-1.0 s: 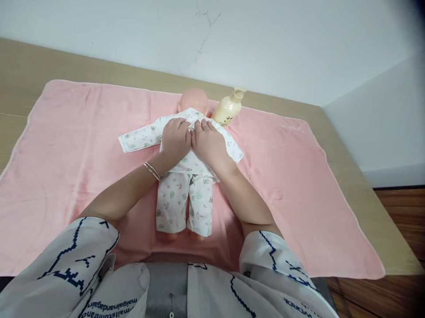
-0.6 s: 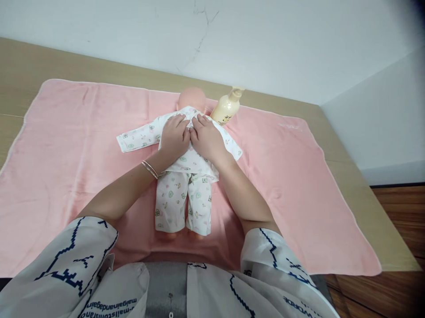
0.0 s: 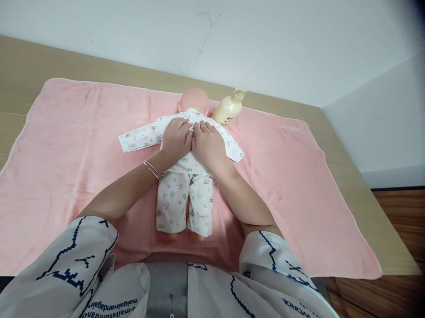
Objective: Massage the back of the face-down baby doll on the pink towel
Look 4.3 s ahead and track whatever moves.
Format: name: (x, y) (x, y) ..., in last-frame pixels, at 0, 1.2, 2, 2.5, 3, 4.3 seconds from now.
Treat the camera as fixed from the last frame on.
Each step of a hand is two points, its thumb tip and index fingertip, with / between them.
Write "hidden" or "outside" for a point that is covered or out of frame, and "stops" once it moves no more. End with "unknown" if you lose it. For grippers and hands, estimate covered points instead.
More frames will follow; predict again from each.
left hand: (188, 129)/(194, 127) (186, 127)/(189, 118) (186, 130)/(192, 127) (188, 129)/(192, 121) (187, 130)/(191, 116) (186, 131)/(191, 120)

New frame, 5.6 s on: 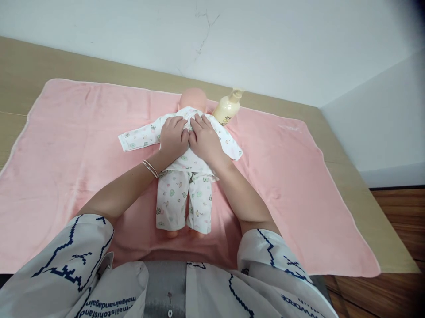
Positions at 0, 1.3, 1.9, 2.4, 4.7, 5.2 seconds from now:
left hand: (185, 129)/(189, 123) (184, 121)/(186, 111) (206, 65)/(229, 77) (192, 89)/(212, 94) unknown
right hand: (191, 131)/(190, 119) (206, 113)/(201, 101) (221, 102)/(227, 81) (220, 105)/(222, 89) unknown

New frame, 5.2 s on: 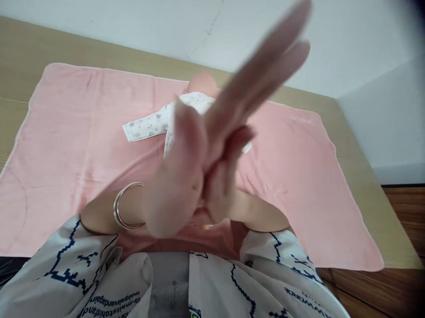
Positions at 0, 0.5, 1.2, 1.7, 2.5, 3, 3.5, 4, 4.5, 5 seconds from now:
baby doll in white patterned pajamas: (196, 106) (196, 106) (192, 145) (191, 133) (185, 138) (186, 144) (189, 147) (190, 153) (192, 152) (192, 150)

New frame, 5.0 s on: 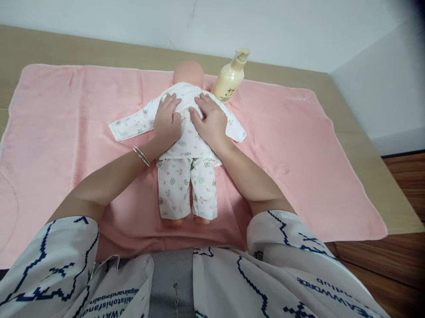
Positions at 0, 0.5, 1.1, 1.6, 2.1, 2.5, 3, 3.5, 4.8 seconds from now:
left hand: (178, 108)/(183, 101) (190, 109)/(186, 97) (189, 115)/(190, 108) (191, 115)/(191, 109) (189, 114)/(188, 104) (190, 112)/(188, 102) (187, 111)/(189, 103) (178, 108)/(180, 93) (207, 124)/(208, 104)
right hand: (190, 107)/(191, 99) (187, 111)/(188, 97) (188, 111)/(189, 101) (188, 112)/(187, 101) (187, 111)/(187, 98) (188, 110)/(187, 95) (188, 113)/(188, 101) (191, 109)/(188, 89) (223, 78)/(225, 47)

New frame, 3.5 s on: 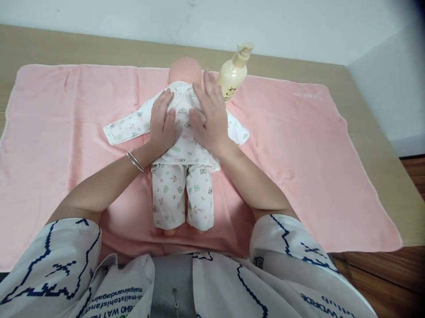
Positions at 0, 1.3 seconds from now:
left hand: (172, 112)/(175, 94) (203, 128)/(204, 106)
right hand: (186, 112)/(183, 90) (220, 77)/(223, 42)

